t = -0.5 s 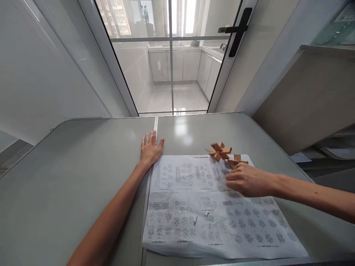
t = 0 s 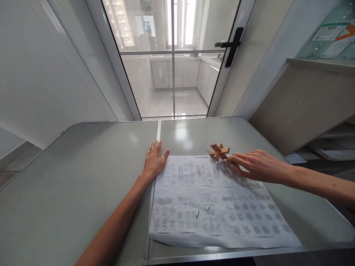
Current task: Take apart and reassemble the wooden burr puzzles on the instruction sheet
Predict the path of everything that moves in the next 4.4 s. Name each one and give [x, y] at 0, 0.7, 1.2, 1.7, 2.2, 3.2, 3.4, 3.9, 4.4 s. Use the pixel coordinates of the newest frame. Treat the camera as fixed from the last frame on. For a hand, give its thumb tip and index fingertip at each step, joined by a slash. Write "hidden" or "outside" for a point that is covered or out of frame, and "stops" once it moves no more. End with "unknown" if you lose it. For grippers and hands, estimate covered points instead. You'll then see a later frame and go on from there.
small pale wooden burr puzzle: [224, 164] [203, 172] [175, 159] stops
left hand: [168, 151]/[162, 141] [173, 159]/[175, 150] [179, 168]/[176, 153] [181, 171]/[177, 153] [181, 170]/[178, 154] [181, 169]/[178, 155] [181, 169]/[177, 155] [179, 165]/[174, 150] [179, 165]/[176, 152]

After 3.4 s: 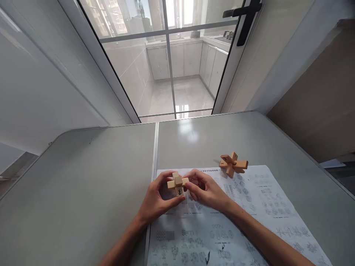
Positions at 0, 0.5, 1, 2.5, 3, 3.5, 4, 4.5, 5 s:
left hand: [185, 197]/[178, 175] [181, 195]/[175, 167] [182, 193]/[178, 170] [179, 193]/[178, 171] [181, 197]/[176, 169] [176, 190]/[182, 169] [186, 200]/[183, 173] [185, 198]/[183, 175] [184, 194]/[184, 177]
right hand: [186, 183]/[184, 183] [187, 183]/[183, 178] [185, 188]/[183, 181] [187, 192]/[185, 186] [188, 189]/[188, 183] [188, 185]/[183, 184] [189, 186]/[186, 184] [188, 191]/[186, 189] [188, 192]/[186, 188]

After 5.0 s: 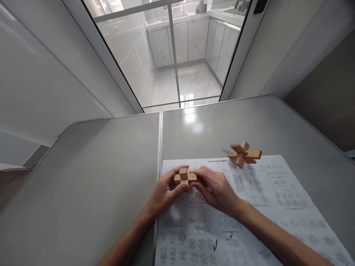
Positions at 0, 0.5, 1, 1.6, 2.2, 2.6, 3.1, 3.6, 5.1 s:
small pale wooden burr puzzle: [185, 177] [186, 177] [185, 179] [186, 183] [186, 186] [186, 185] [185, 185] [185, 179] [186, 170]
left hand: [189, 184]/[189, 167] [192, 190]/[187, 165] [188, 185]/[191, 171] [178, 173]/[189, 171] [180, 172]/[195, 176] [180, 173]/[194, 175] [180, 174]/[191, 174] [177, 168]/[191, 178] [182, 171]/[187, 171]

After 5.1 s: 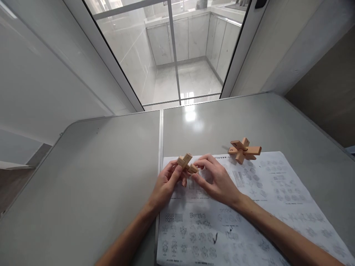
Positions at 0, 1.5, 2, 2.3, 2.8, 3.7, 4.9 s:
small pale wooden burr puzzle: [186, 166] [191, 170] [189, 170] [188, 170] [185, 172] [183, 174] [180, 171]
left hand: [182, 166]/[187, 166] [191, 185]/[183, 161] [184, 173]/[185, 176] [183, 171]/[183, 171] [182, 169]/[182, 167] [191, 177]/[180, 160] [188, 178]/[182, 160]
right hand: [193, 174]/[193, 169] [198, 165]/[200, 169] [198, 165]/[199, 166] [197, 166]/[198, 166] [195, 171]/[197, 172] [194, 170]/[194, 176] [210, 174]/[204, 177]

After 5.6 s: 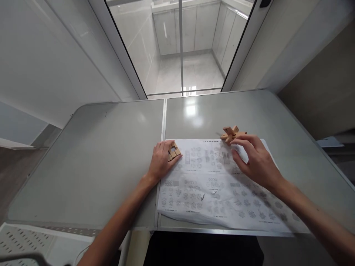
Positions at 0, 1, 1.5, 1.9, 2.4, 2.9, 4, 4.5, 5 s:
reddish-brown wooden cross puzzle: [232, 136] [231, 136] [230, 136] [230, 137] [202, 140] [182, 140] [178, 165] [183, 183] [187, 193]
left hand: [180, 155]/[176, 143] [181, 155]/[177, 144] [180, 154]/[176, 143] [180, 154]/[176, 143] [179, 153]/[175, 141] [178, 153]/[169, 134] [182, 181]/[168, 153] [188, 204]/[174, 170] [191, 217]/[181, 179]
right hand: [234, 151]/[230, 143] [224, 139]/[227, 128] [225, 133]/[224, 132] [228, 134]/[226, 131] [200, 133]/[199, 132] [181, 128]/[180, 130] [183, 164]/[180, 158] [193, 185]/[187, 182] [199, 197]/[193, 193]

